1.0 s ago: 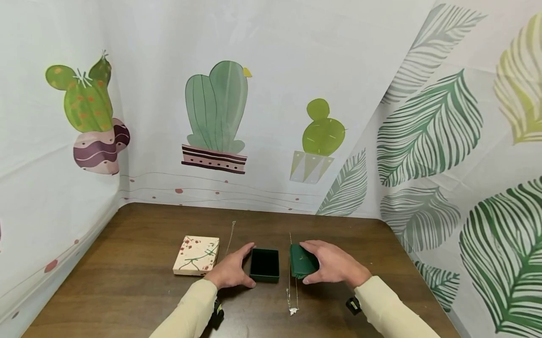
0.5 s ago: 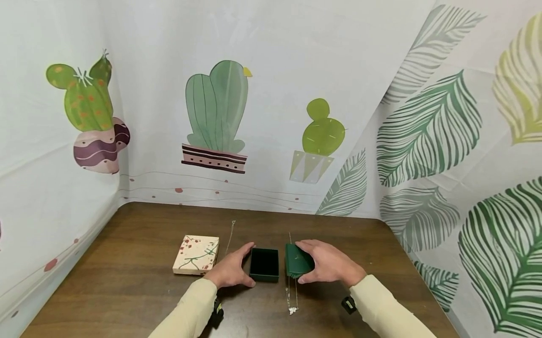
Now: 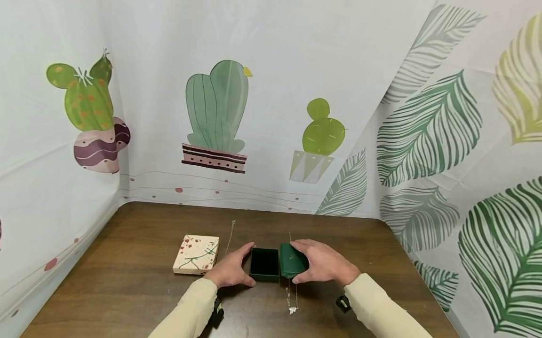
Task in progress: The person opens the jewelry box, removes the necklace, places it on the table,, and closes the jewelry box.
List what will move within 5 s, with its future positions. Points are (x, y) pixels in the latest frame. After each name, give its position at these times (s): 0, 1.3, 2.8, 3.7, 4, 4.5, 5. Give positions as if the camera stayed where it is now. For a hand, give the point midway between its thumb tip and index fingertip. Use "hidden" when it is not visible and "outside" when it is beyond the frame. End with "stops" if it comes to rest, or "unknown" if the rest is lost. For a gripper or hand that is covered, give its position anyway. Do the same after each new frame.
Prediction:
dark green jewelry box lid: (293, 260) (281, 261) (268, 261) (264, 260) stops
right hand: (294, 262) (281, 262) (268, 262) unknown

